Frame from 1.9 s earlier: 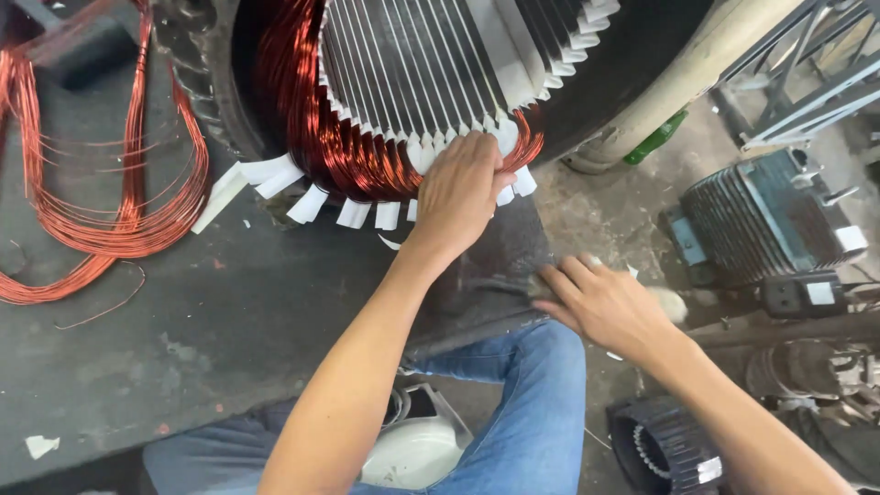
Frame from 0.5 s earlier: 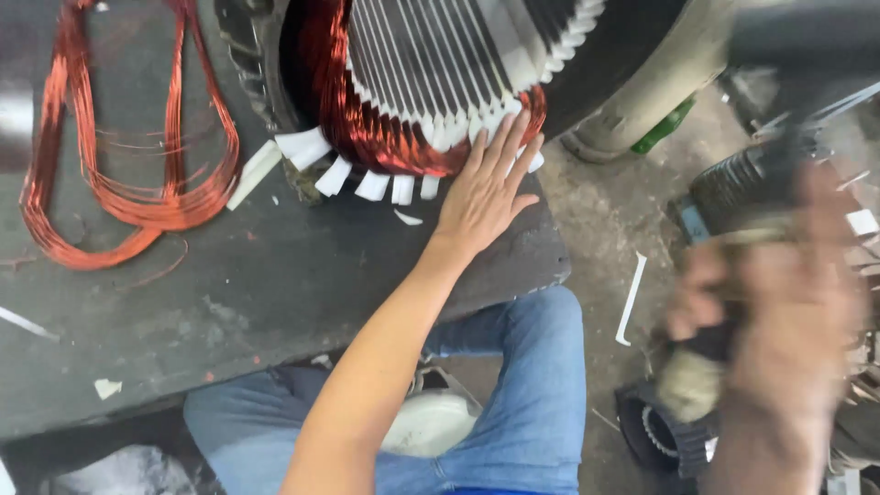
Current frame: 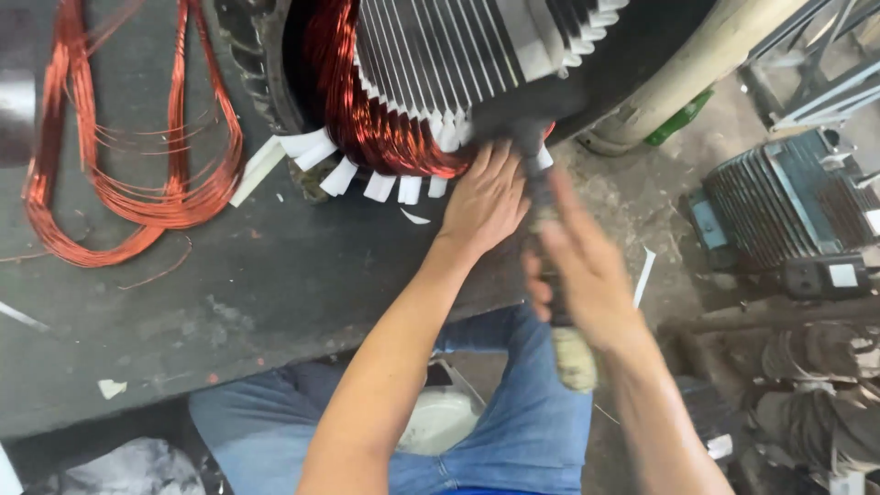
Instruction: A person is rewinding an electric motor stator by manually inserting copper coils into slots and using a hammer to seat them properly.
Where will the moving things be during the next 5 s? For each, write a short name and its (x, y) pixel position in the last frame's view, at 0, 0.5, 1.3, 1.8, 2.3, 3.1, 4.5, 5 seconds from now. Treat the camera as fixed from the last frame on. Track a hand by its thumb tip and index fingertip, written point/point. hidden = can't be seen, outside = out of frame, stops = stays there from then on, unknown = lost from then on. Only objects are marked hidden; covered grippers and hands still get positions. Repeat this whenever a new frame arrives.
black rubber mallet with taped handle: (545, 206) (549, 199) (533, 214) (463, 220) (493, 208) (770, 224) (575, 155) (527, 260)
left hand: (531, 197)/(536, 132) (519, 189)/(531, 126) (509, 185)/(535, 127) (512, 179)/(528, 132) (502, 174)/(535, 127) (460, 203)/(459, 141) (486, 203)/(511, 143) (456, 179)/(450, 146)
right hand: (547, 226)/(557, 170) (562, 218)/(576, 157) (538, 220)/(550, 166) (479, 230)/(492, 174) (498, 248)/(498, 194) (711, 269)/(867, 236) (587, 214)/(580, 165) (516, 244)/(514, 214)

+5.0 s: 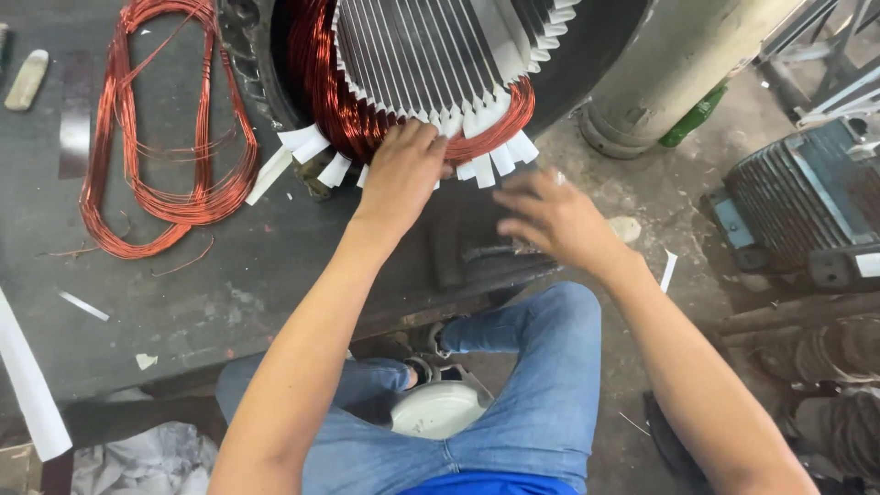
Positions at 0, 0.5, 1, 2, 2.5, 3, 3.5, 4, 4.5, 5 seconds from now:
left hand: (448, 173)/(441, 143) (465, 164)/(446, 152) (486, 167)/(481, 128) (477, 170)/(480, 135) (483, 170)/(485, 137) (480, 173)/(483, 137) (480, 174)/(484, 139) (479, 170)/(476, 135) (458, 167)/(449, 119) (451, 141)/(442, 119)
right hand: (499, 225)/(497, 198) (495, 139)/(503, 129) (509, 138)/(501, 118) (505, 142)/(495, 124) (514, 141)/(501, 125) (510, 143)/(499, 127) (509, 143)/(499, 130) (510, 144)/(498, 130) (511, 144)/(499, 132) (508, 146)/(500, 140)

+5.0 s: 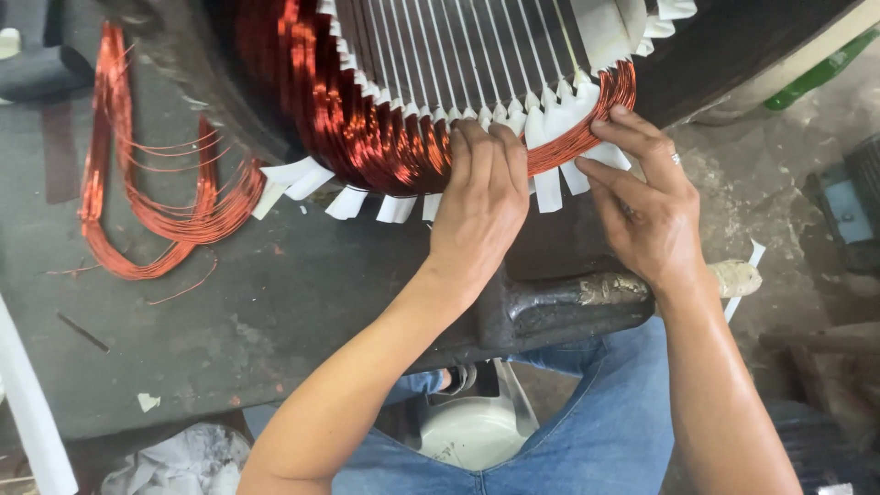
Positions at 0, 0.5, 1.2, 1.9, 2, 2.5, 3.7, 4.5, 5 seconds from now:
left hand: (504, 163)/(494, 130) (496, 174)/(482, 144) (492, 176)/(484, 150) (492, 182)/(480, 141) (492, 182)/(481, 142) (515, 194)/(492, 149) (491, 193)/(486, 158) (498, 189)/(487, 159) (376, 408)/(377, 389)
right hand: (588, 172)/(576, 165) (510, 53)/(485, 11) (496, 84)/(490, 75) (514, 96)/(483, 78) (504, 114)/(475, 103) (520, 104)/(502, 31) (508, 154)/(487, 143) (509, 150)/(494, 144) unknown

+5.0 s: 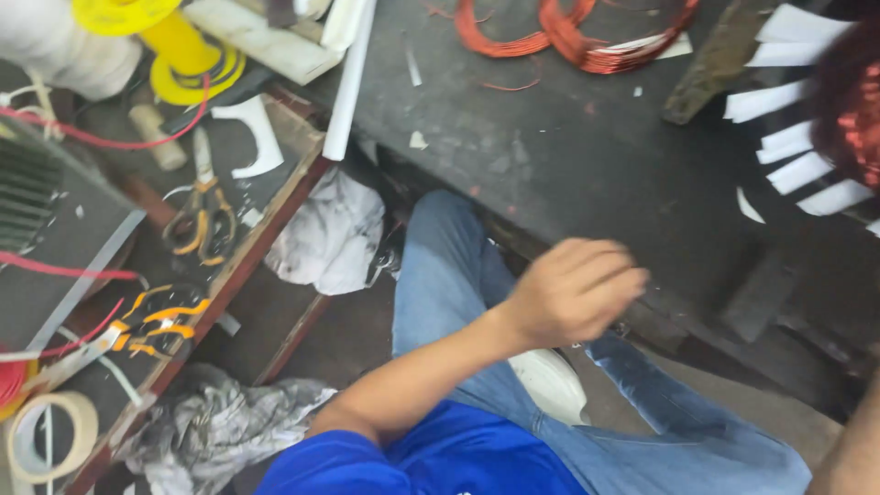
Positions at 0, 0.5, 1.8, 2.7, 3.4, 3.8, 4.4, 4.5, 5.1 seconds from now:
black rubber mallet with taped handle: (818, 334) (818, 334) outside outside outside outside outside outside outside
left hand: (636, 289)/(639, 277) outside outside outside outside outside outside outside outside

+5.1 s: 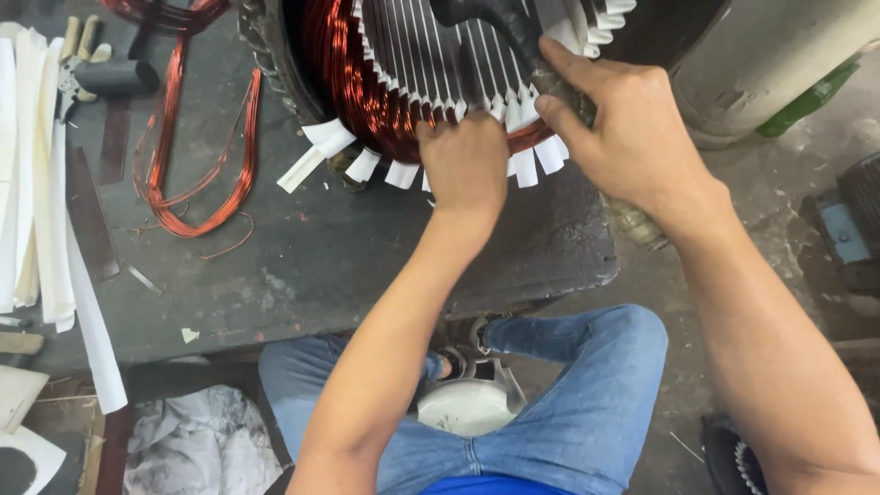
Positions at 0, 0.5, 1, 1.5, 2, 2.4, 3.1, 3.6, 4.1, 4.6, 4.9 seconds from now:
black rubber mallet with taped handle: (554, 87) (520, 109) (533, 91) (543, 100) (595, 217) (532, 230) stops
flat glossy dark brown strip: (472, 80) (461, 69) (459, 65) (455, 67) (461, 277) (337, 238) (328, 241) stops
left hand: (475, 125)/(482, 144) (466, 98)/(463, 116) (462, 105)/(467, 117) (459, 114)/(469, 132) (441, 327)/(419, 352) (310, 268)/(271, 269) (442, 188)/(446, 192) (441, 170)/(441, 154) (483, 152)/(461, 145) (498, 159)/(468, 141) (592, 72)/outside
right hand: (544, 105)/(544, 37) (509, 118)/(507, 72) (513, 97)/(510, 35) (524, 99)/(527, 40) (601, 253)/(583, 189) (535, 214)/(531, 192) (457, 137)/(458, 136) (501, 149)/(506, 133) (513, 143)/(527, 132) (541, 139)/(547, 118) (558, 155)/(550, 144)

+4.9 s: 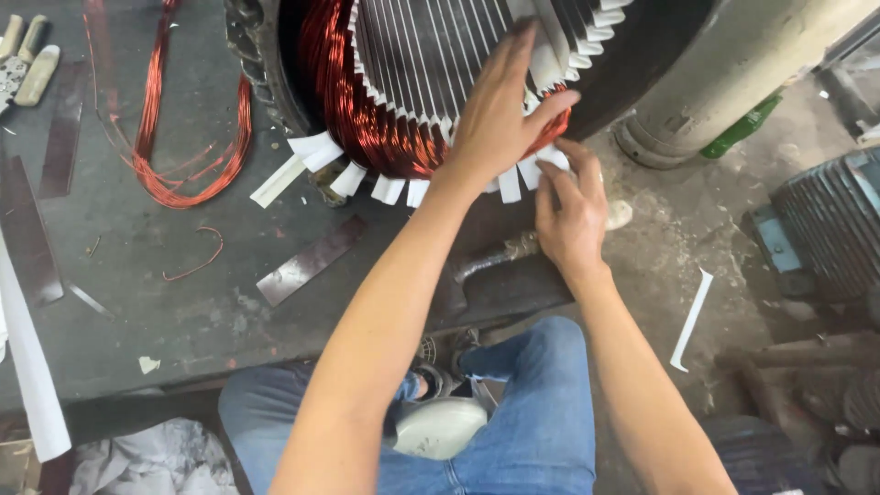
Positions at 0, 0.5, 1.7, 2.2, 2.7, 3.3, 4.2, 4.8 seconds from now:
left hand: (580, 96)/(534, 24) (586, 97)/(547, 21) (571, 79)/(546, 30) (570, 79)/(545, 31) (572, 84)/(548, 27) (565, 81)/(548, 41) stops

